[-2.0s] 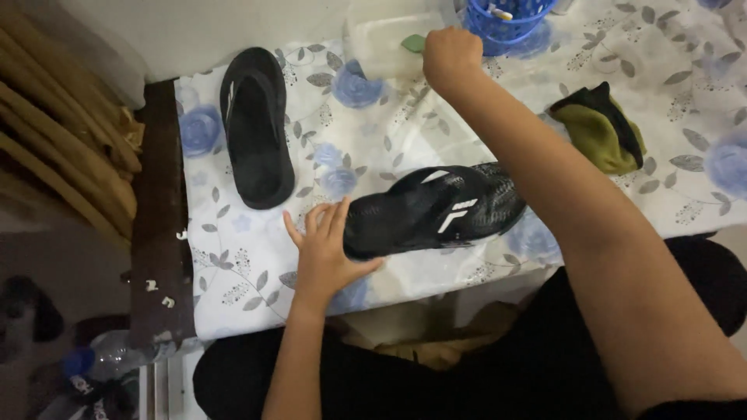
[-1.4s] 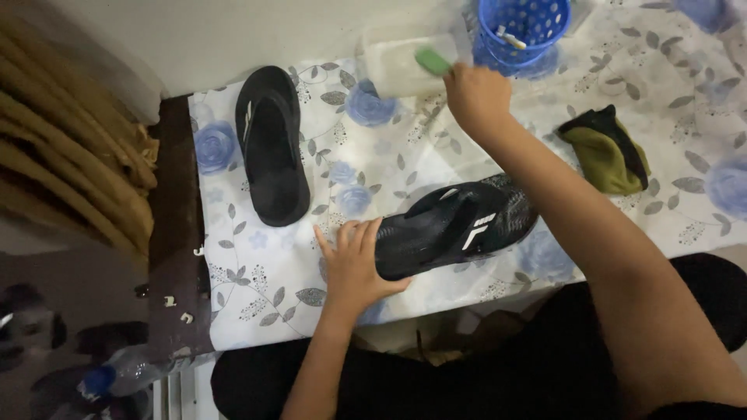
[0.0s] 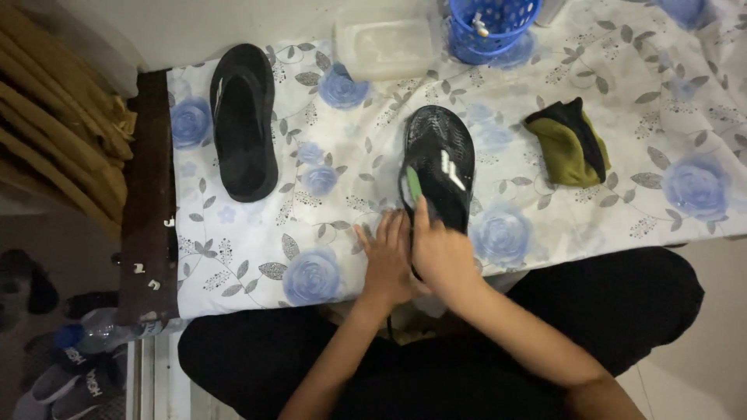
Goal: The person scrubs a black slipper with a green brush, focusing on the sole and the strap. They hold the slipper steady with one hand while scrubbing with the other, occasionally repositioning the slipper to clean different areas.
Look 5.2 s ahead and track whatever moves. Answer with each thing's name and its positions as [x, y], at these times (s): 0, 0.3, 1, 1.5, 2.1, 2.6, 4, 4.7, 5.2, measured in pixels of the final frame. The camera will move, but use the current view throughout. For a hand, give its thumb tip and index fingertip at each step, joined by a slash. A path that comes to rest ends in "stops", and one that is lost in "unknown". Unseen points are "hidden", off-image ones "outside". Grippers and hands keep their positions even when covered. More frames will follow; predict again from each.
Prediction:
green scrub brush: [414, 190] [427, 229] [429, 240] [423, 223] [424, 203] [429, 230] [426, 236] [427, 221] [421, 211]
left hand: [427, 294]/[408, 217] [435, 281]/[407, 218] [440, 292]/[406, 216] [430, 291]/[407, 218] [446, 284]/[409, 211] [437, 281]/[408, 210] [435, 277]/[403, 211] [441, 286]/[402, 208] [440, 286]/[402, 206]
right hand: [427, 239]/[427, 197] [441, 280]/[437, 236] [458, 296]/[441, 249] [445, 275]/[431, 229] [450, 260]/[435, 214] [438, 271]/[440, 237] [447, 271]/[435, 244] [444, 279]/[437, 228] [432, 263]/[432, 212]

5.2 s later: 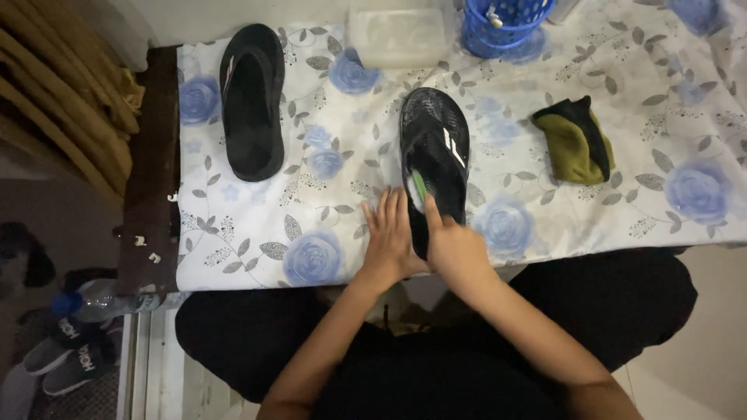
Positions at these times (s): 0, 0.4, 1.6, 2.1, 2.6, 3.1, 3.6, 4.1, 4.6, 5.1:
green scrub brush: [420, 194] [422, 208] [418, 199] [416, 182] [417, 205] [416, 185] [418, 201] [418, 182] [420, 211] [416, 189]
left hand: [436, 269]/[402, 189] [439, 268]/[402, 187] [435, 264]/[401, 188] [437, 268]/[399, 187] [427, 264]/[399, 187] [430, 267]/[399, 188] [423, 256]/[399, 187] [429, 269]/[401, 189] [425, 257]/[400, 186] [421, 263]/[398, 189]
right hand: [430, 246]/[432, 196] [447, 257]/[432, 211] [422, 255]/[434, 204] [439, 218]/[428, 183] [440, 250]/[426, 209] [437, 227]/[428, 188] [436, 245]/[427, 204] [436, 226]/[429, 184] [432, 259]/[427, 217] [429, 231]/[430, 195]

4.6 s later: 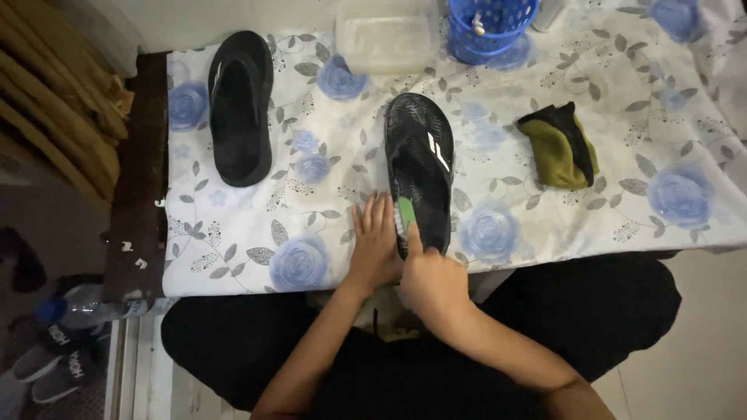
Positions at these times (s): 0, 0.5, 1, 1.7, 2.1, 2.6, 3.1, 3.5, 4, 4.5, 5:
green scrub brush: [406, 218] [403, 197] [405, 206] [404, 205] [401, 206] [400, 186] [401, 217] [400, 203] [403, 199] [401, 192] [405, 212]
left hand: [413, 264]/[388, 194] [409, 269]/[386, 197] [407, 269]/[386, 197] [410, 268]/[387, 195] [417, 275]/[385, 195] [420, 275]/[389, 197] [420, 280]/[384, 202] [417, 274]/[384, 195] [419, 278]/[386, 198] [422, 268]/[390, 194] [418, 269]/[389, 196]
right hand: [417, 266]/[413, 224] [415, 239]/[417, 203] [416, 247]/[416, 212] [418, 250]/[416, 212] [419, 249]/[414, 211] [417, 228]/[414, 189] [422, 248]/[411, 218] [419, 238]/[412, 207] [417, 237]/[412, 200] [415, 234]/[412, 198] [419, 254]/[415, 215]

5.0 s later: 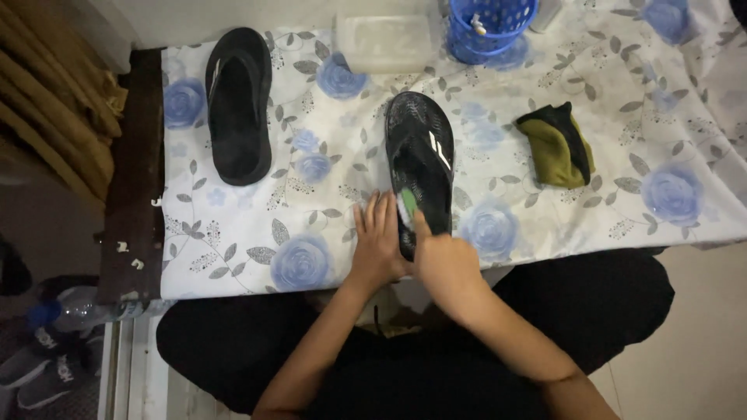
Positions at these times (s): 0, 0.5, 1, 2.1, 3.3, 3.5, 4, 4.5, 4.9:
green scrub brush: [409, 209] [404, 182] [407, 195] [410, 168] [403, 171] [415, 211] [411, 191] [411, 182] [411, 188]
right hand: [424, 251]/[419, 212] [422, 224]/[416, 187] [418, 243]/[422, 203] [423, 185]/[415, 171] [421, 209]/[415, 175] [430, 259]/[424, 213] [420, 245]/[423, 196] [422, 228]/[423, 191] [425, 235]/[423, 194]

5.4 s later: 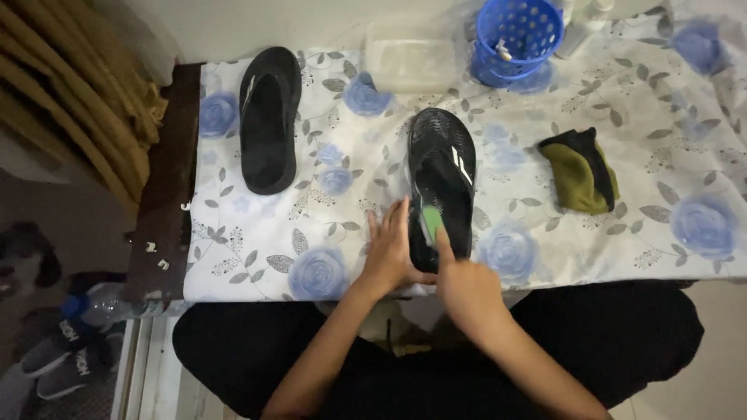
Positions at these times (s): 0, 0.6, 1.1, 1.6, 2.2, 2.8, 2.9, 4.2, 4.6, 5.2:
green scrub brush: [433, 226] [426, 211] [420, 196] [421, 206] [423, 203] [424, 187] [426, 204] [427, 189] [434, 209] [450, 200]
left hand: [442, 282]/[406, 198] [435, 280]/[411, 201] [442, 279]/[412, 202] [433, 279]/[405, 200] [436, 284]/[407, 197] [446, 282]/[411, 196] [441, 280]/[411, 198] [441, 277]/[412, 195] [434, 272]/[411, 194] [419, 181]/[406, 157]
right hand: [446, 278]/[445, 231] [433, 241]/[437, 208] [431, 221]/[430, 191] [430, 235]/[429, 209] [435, 232]/[431, 202] [435, 216]/[435, 184] [438, 234]/[437, 203] [440, 224]/[440, 185] [447, 245]/[443, 204] [466, 247]/[462, 197]

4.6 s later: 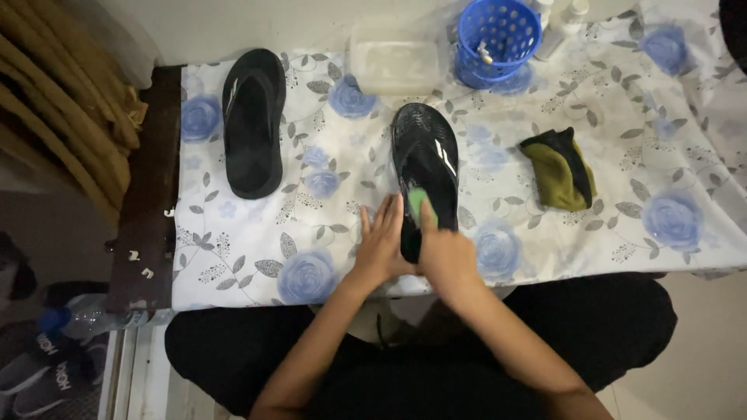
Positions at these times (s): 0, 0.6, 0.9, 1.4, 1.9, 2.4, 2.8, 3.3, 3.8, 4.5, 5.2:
black flip-flop slipper: [426, 181] [423, 185] [422, 186] [420, 194] [424, 201] [426, 194] [415, 195] [415, 191] [410, 194] [414, 189] [414, 189]
green scrub brush: [420, 208] [435, 198] [412, 193] [416, 174] [429, 176] [412, 191] [415, 174] [408, 192] [411, 167] [393, 179] [401, 212]
left hand: [422, 270]/[397, 193] [404, 180]/[392, 158] [395, 182]/[390, 161] [391, 184]/[393, 157] [406, 188]/[405, 163] [398, 160]/[409, 143] [401, 165]/[402, 142] [398, 169]/[395, 142] [397, 177]/[395, 146] [379, 177]/[371, 146] [379, 185]/[380, 183]
right hand: [434, 242]/[429, 203] [451, 243]/[446, 195] [428, 224]/[422, 196] [426, 196]/[422, 172] [434, 192]/[430, 169] [423, 216]/[417, 188] [424, 195]/[418, 168] [419, 208]/[407, 183] [416, 184]/[411, 160] [406, 223]/[398, 184] [415, 254]/[408, 223]

